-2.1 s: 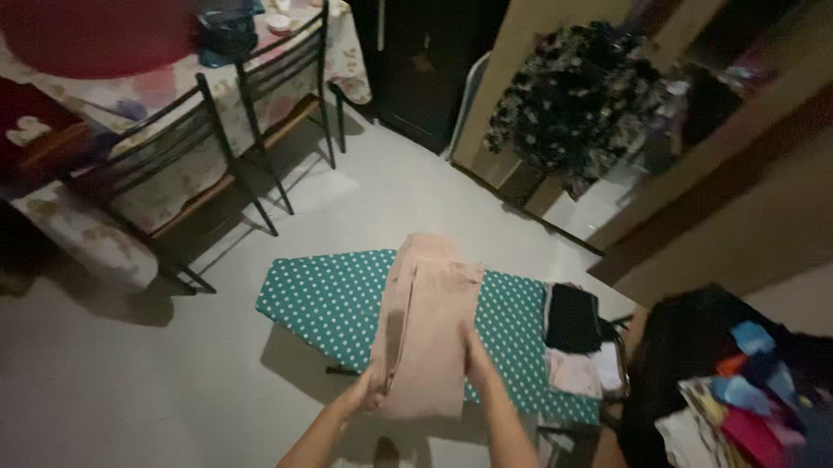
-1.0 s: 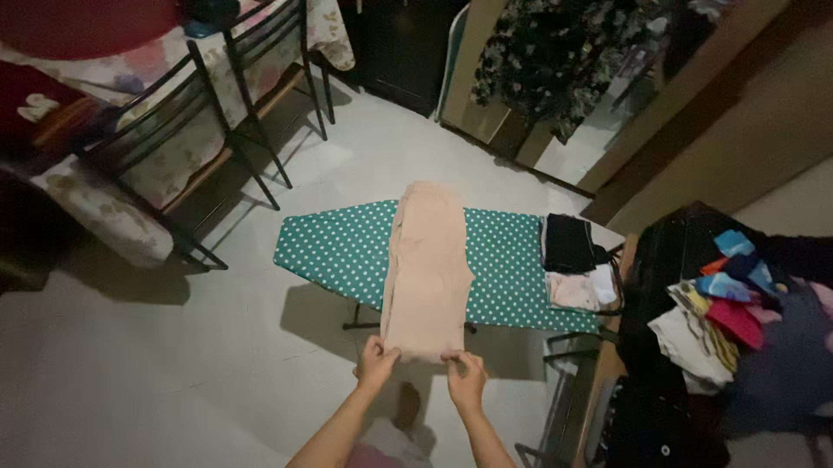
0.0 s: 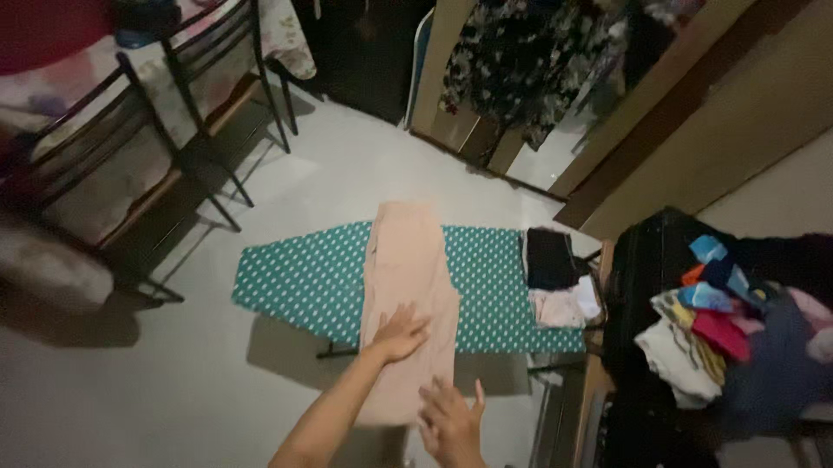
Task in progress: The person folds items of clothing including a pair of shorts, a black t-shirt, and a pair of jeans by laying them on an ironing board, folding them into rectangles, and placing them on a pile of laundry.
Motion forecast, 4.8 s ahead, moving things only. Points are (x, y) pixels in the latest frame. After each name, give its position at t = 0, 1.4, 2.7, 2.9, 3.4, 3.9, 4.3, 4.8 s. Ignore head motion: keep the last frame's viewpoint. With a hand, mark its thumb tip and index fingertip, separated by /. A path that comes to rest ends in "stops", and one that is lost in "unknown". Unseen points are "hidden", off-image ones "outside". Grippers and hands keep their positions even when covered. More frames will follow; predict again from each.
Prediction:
peach shorts: (410, 309) (424, 257) (419, 264) (419, 272) (443, 366) outside outside outside
left hand: (425, 335)/(429, 318) (382, 235)/(370, 221) (380, 286)/(362, 264) (371, 289)/(352, 279) (397, 364)/(391, 350) outside/(542, 425) outside/(601, 438) (634, 455)/(608, 440)
right hand: (422, 417)/(424, 408) (469, 289)/(483, 291) (455, 291)/(477, 284) (455, 296)/(461, 304) (489, 384)/(487, 380) outside outside outside

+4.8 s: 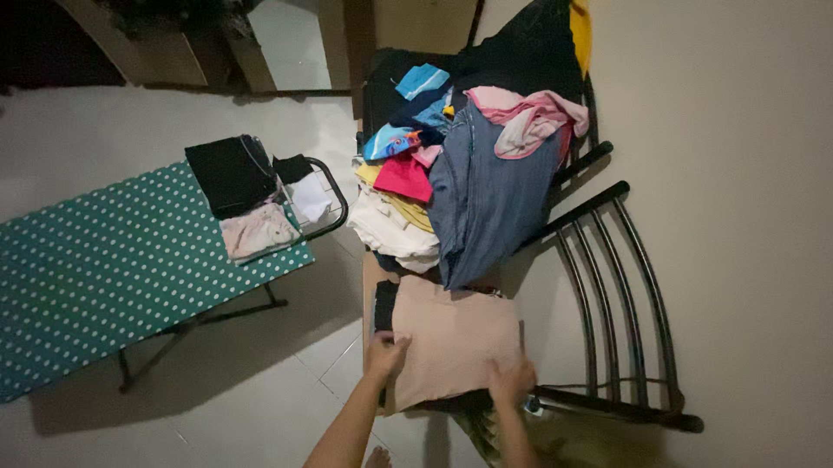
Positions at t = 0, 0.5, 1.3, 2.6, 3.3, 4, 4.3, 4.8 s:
peach shorts: (456, 342) (444, 345) (448, 337) (438, 318) stops
small light pink garment: (531, 120) (531, 120) (531, 120) (538, 124) (442, 207) (374, 233) (419, 180) (438, 126)
small blue patterned garment: (393, 140) (393, 140) (393, 140) (393, 140) (393, 140) (441, 112) (444, 123) (437, 126)
left hand: (407, 339)/(391, 335) (389, 357)/(373, 348) (368, 323)/(361, 319) (388, 222)/(387, 223) (447, 212)/(452, 209) (371, 220)/(360, 219) (420, 166)/(399, 150) (457, 113)/(427, 104)
right hand: (485, 360)/(517, 350) (486, 366)/(522, 366) (401, 357)/(407, 351) (518, 146)/(533, 116) (456, 195)/(452, 191) (477, 112)/(475, 110) (466, 138)/(460, 131) (545, 98)/(585, 96)

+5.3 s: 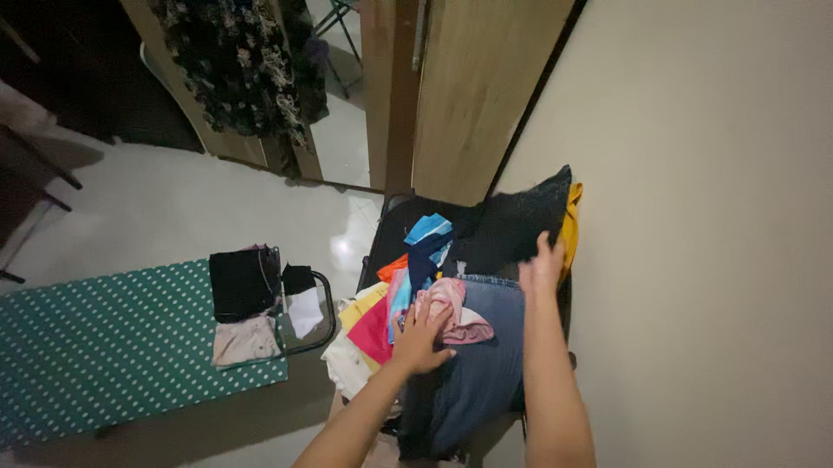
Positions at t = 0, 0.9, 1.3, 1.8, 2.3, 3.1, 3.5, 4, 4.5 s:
black printed t-shirt: (518, 227) (357, 368) outside outside outside outside outside outside outside
small light pink garment: (453, 313) (467, 282) (473, 268) stops
left hand: (451, 357)/(448, 309) (279, 334)/(299, 314) (18, 466)/(60, 433) outside outside outside outside outside outside
right hand: (546, 233)/(549, 225) (438, 305)/(416, 294) (215, 437)/(214, 395) (119, 447)/(152, 412) outside outside outside outside outside

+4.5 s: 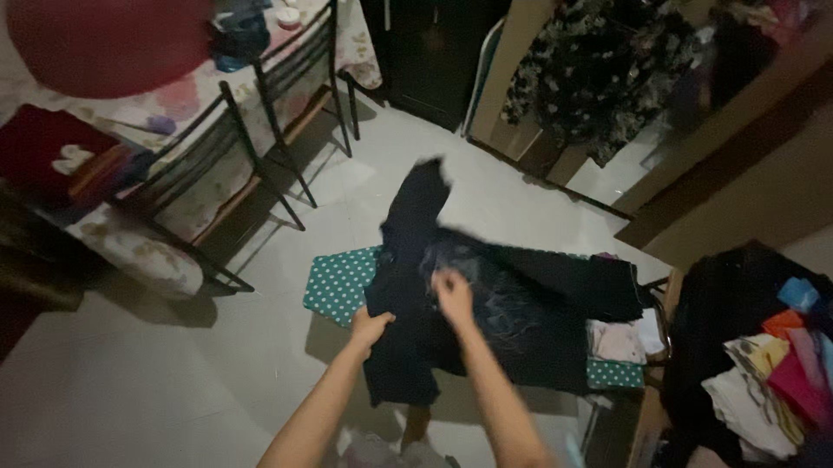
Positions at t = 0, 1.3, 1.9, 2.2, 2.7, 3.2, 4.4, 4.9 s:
black printed t-shirt: (488, 306) (450, 337) (432, 336) (433, 339) (448, 312) (449, 303) (444, 321) (470, 340)
left hand: (393, 318)/(386, 309) (364, 334)/(371, 340) (365, 289)/(377, 290) (360, 285)/(368, 285) (313, 254)/(317, 254) (290, 250)/(298, 251) (290, 286)/(258, 253) (342, 256)/(319, 238)
right hand: (438, 273)/(438, 274) (564, 342)/(563, 339) (556, 410)/(558, 410) (536, 415)/(537, 420) (640, 347)/(635, 337) (657, 322)/(658, 310) (666, 355)/(683, 346) (652, 300)/(648, 284)

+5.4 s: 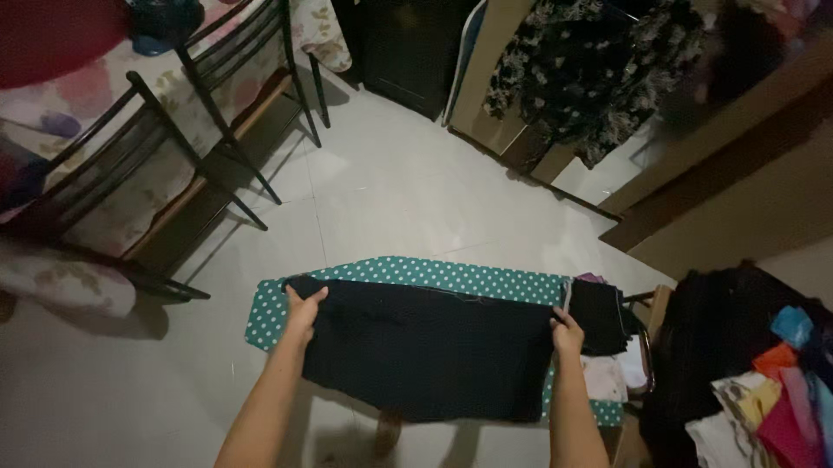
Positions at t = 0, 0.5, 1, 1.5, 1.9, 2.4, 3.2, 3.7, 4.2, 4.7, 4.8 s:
black printed t-shirt: (427, 348) (425, 354) (419, 356) (428, 352) (417, 351) (422, 357) (415, 337) (423, 354) (418, 345) (421, 335) (420, 330)
left hand: (326, 290)/(287, 285) (336, 284)/(301, 273) (313, 276)/(299, 263) (329, 305)/(308, 288) (310, 313)/(307, 289) (292, 322)/(270, 308) (349, 400)/(362, 410) (349, 416)/(362, 408) (340, 370)/(336, 371) (380, 335)/(355, 305) (376, 343)/(357, 311)
right hand: (549, 314)/(552, 300) (491, 301)/(523, 289) (422, 316)/(460, 300) (370, 330)/(380, 342) (367, 342)/(391, 339) (394, 363)/(419, 352) (450, 405)/(437, 404) (482, 427)/(454, 409) (555, 400)/(550, 389) (547, 358)/(540, 359) (531, 359)/(530, 361)

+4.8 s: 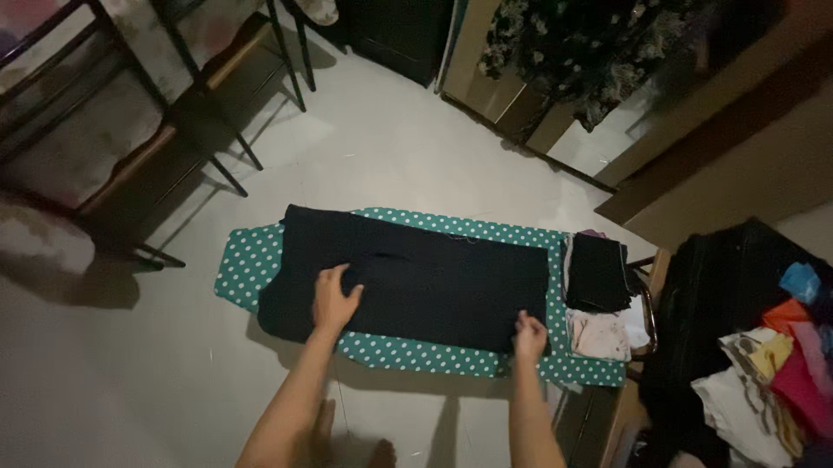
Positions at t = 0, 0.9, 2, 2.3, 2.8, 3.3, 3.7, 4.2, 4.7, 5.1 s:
black printed t-shirt: (410, 283) (406, 276) (404, 277) (397, 274) (396, 271) (396, 275) (423, 283) (464, 291) (453, 299) (454, 327)
left hand: (362, 294)/(343, 262) (290, 307)/(282, 289) (305, 238)/(304, 232) (283, 248)/(266, 239) (281, 283)/(261, 283) (290, 236)/(297, 253) (360, 237)/(344, 239) (443, 270)/(417, 252) (417, 318)/(393, 303) (412, 330)/(406, 321)
right hand: (524, 312)/(522, 315) (325, 268)/(332, 247) (357, 251)/(366, 252) (347, 260)/(372, 252) (282, 297)/(305, 252) (291, 300)/(292, 274) (388, 311)/(388, 307) (507, 328)/(503, 326) (492, 318)/(525, 317) (488, 352)/(502, 340)

